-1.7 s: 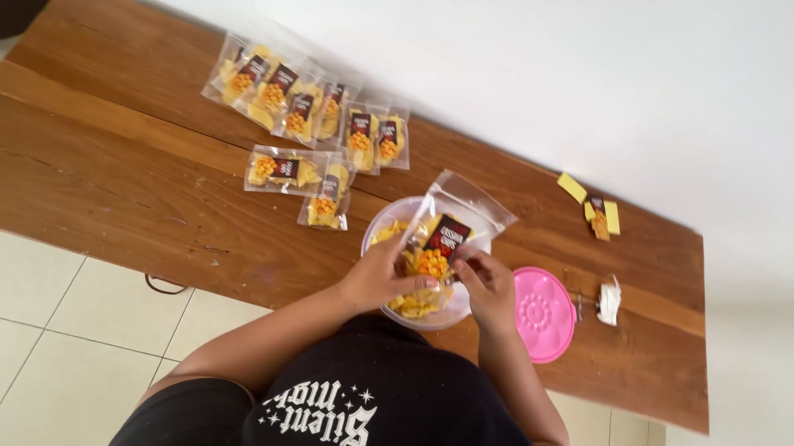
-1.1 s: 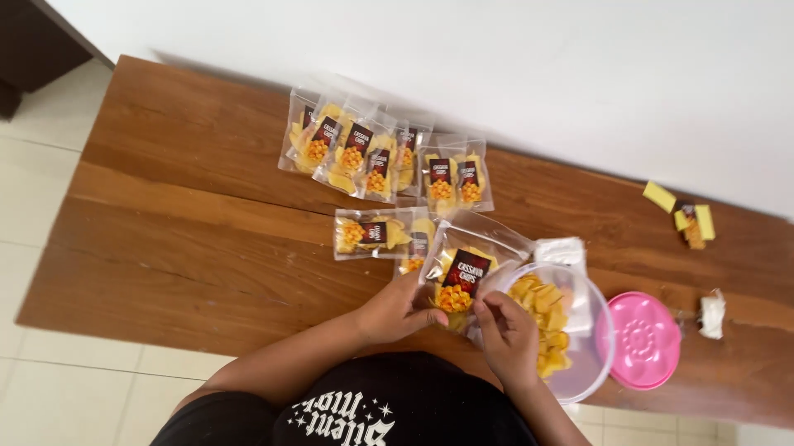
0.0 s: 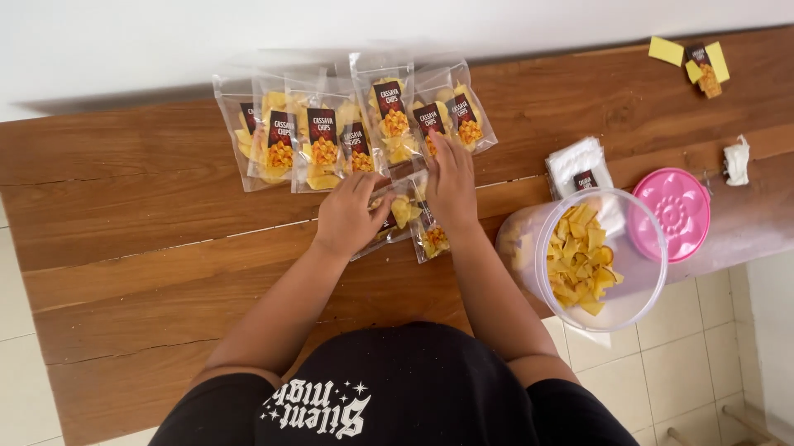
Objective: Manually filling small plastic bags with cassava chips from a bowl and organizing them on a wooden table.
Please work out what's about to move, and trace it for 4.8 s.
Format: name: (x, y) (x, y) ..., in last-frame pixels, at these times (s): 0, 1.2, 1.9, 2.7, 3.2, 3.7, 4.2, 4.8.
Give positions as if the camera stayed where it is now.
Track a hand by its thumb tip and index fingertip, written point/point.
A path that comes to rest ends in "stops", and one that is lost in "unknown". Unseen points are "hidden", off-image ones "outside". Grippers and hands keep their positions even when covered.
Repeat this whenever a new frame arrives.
filled cassava chips bag: (387, 217) (384, 231) (335, 119) (347, 132) (363, 148) (371, 125) (383, 134) (379, 107)
filled cassava chips bag: (429, 225) (401, 263) (429, 109) (423, 106) (434, 128) (430, 115) (458, 118) (442, 98)
filled cassava chips bag: (323, 136) (323, 136) (315, 131) (306, 126) (315, 130) (319, 147) (321, 171) (324, 140)
filled cassava chips bag: (431, 126) (431, 126) (431, 126) (403, 146) (406, 156) (407, 142) (407, 142) (413, 108)
left hand: (391, 197)/(382, 180) (394, 248)/(357, 238) (356, 150)/(304, 107) (386, 157)/(353, 115) (372, 152)/(363, 110) (391, 151)/(372, 116) (394, 189)/(397, 146) (400, 160)/(396, 116)
right hand: (435, 160)/(430, 132) (403, 255)/(408, 241) (452, 107)/(462, 95) (428, 116)/(443, 97) (433, 193)/(450, 186) (434, 191)/(455, 184) (438, 172)/(461, 158) (436, 118)/(451, 91)

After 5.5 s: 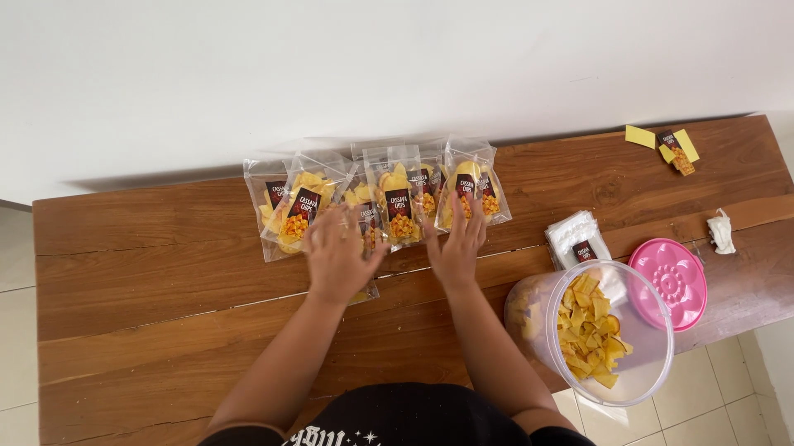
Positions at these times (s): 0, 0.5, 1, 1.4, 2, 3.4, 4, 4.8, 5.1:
filled cassava chips bag: (464, 186) (479, 205) stops
filled cassava chips bag: (351, 263) (344, 278) stops
clear labelled zip bag: (578, 245) (578, 245) (578, 245) (578, 245) (625, 268) outside (751, 408) (743, 362) (735, 364)
left hand: (385, 243)/(359, 206) (380, 340)/(370, 315) (472, 345)/(474, 333) (580, 358)/(579, 346) (596, 338)/(579, 306) (741, 383)/(746, 332) (689, 376)/(694, 333) (677, 350)/(659, 350) (661, 345)/(650, 348)
right hand: (424, 221)/(451, 194) (409, 348)/(409, 324) (505, 372)/(499, 361) (587, 346)/(588, 336) (589, 261)/(593, 256) (723, 392)/(702, 367) (675, 354)/(660, 330) (642, 351)/(646, 322) (645, 346)/(644, 320)

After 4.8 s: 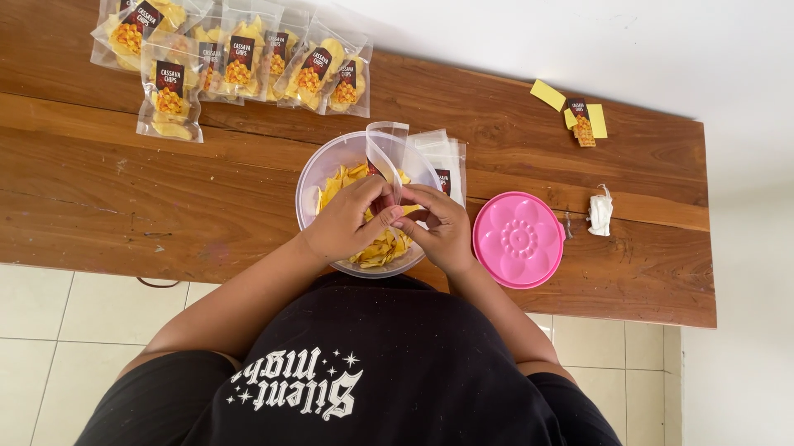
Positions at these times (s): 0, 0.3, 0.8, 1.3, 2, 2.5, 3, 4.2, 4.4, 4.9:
clear labelled zip bag: (387, 167) (383, 172) (374, 167) (392, 179) (399, 217) (394, 215) (315, 153) (192, 159) (218, 168) (241, 170)
left hand: (400, 206)/(391, 209) (395, 205)/(392, 214) (384, 213)/(379, 183) (380, 211)/(382, 216) (400, 232)/(423, 169) (387, 227)/(431, 174) (353, 225)/(356, 141) (298, 168)/(313, 118) (312, 175)/(331, 137) (300, 184)/(270, 118)
right hand: (391, 221)/(397, 186) (398, 218)/(400, 187) (390, 218)/(393, 217) (393, 216)/(392, 223) (414, 201)/(436, 200) (408, 254)/(374, 230) (358, 214)/(343, 192) (313, 208)/(305, 175) (335, 238)/(322, 193) (351, 175)/(346, 160)

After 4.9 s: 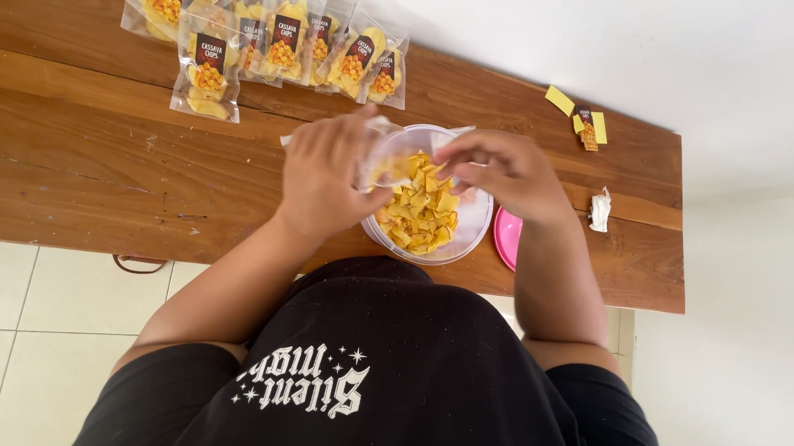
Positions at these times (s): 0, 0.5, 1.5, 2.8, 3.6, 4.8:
clear labelled zip bag: (360, 159) (351, 201) (357, 197) (371, 194) (376, 194) (381, 197)
left hand: (384, 173)/(375, 109) (363, 226)/(368, 163) (381, 231)/(370, 154) (395, 223)/(359, 156) (400, 230)/(396, 157) (398, 225)/(375, 166)
right hand: (453, 168)/(440, 154) (392, 240)/(376, 188) (434, 190)/(427, 152) (420, 247)/(407, 209) (472, 209)/(453, 175) (396, 261)/(403, 200)

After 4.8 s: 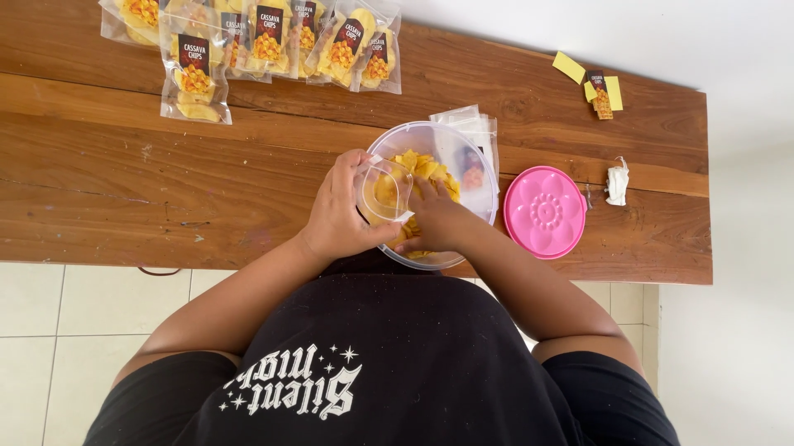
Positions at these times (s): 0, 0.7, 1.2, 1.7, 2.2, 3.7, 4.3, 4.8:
handful of cassava chips: hidden (425, 206) (461, 175) (439, 189) (402, 182) hidden hidden hidden
left hand: (399, 222)/(368, 163) (392, 219)/(370, 153) (398, 226)/(392, 154) (411, 229)/(405, 155) (410, 208)/(392, 144) (388, 225)/(376, 155) (409, 224)/(397, 153) (409, 225)/(390, 154)
right hand: (401, 257)/(404, 193) (421, 227)/(407, 199) (449, 198)/(447, 163) (452, 205)/(446, 171) (409, 228)/(435, 179) (417, 253)/(417, 197) (412, 234)/(413, 210) (464, 189)/(459, 155)

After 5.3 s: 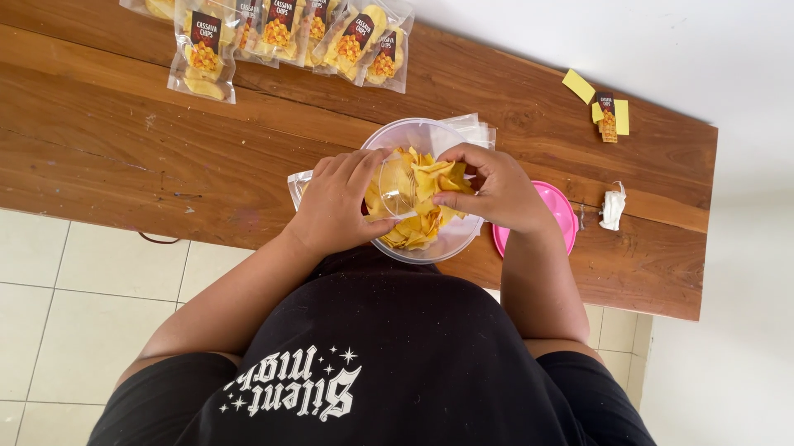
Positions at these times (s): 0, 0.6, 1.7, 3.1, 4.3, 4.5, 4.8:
clear labelled zip bag: (375, 190) (385, 190) (398, 192) (445, 189) (333, 191) (337, 199) (340, 228)
handful of cassava chips: (439, 181) (432, 178) (411, 183) hidden hidden hidden hidden
left hand: (393, 222)/(387, 152) (400, 226)/(398, 153) (420, 225)/(414, 145) (399, 238)/(423, 215) (319, 256)/(371, 163) (324, 275)/(378, 170) (299, 287)/(385, 202)
right hand: (441, 201)/(440, 169) (437, 195)/(436, 178) (426, 183)/(425, 168) (518, 130)/(484, 142) (411, 201)/(431, 192) (403, 205)/(426, 171) (409, 210)/(424, 167)

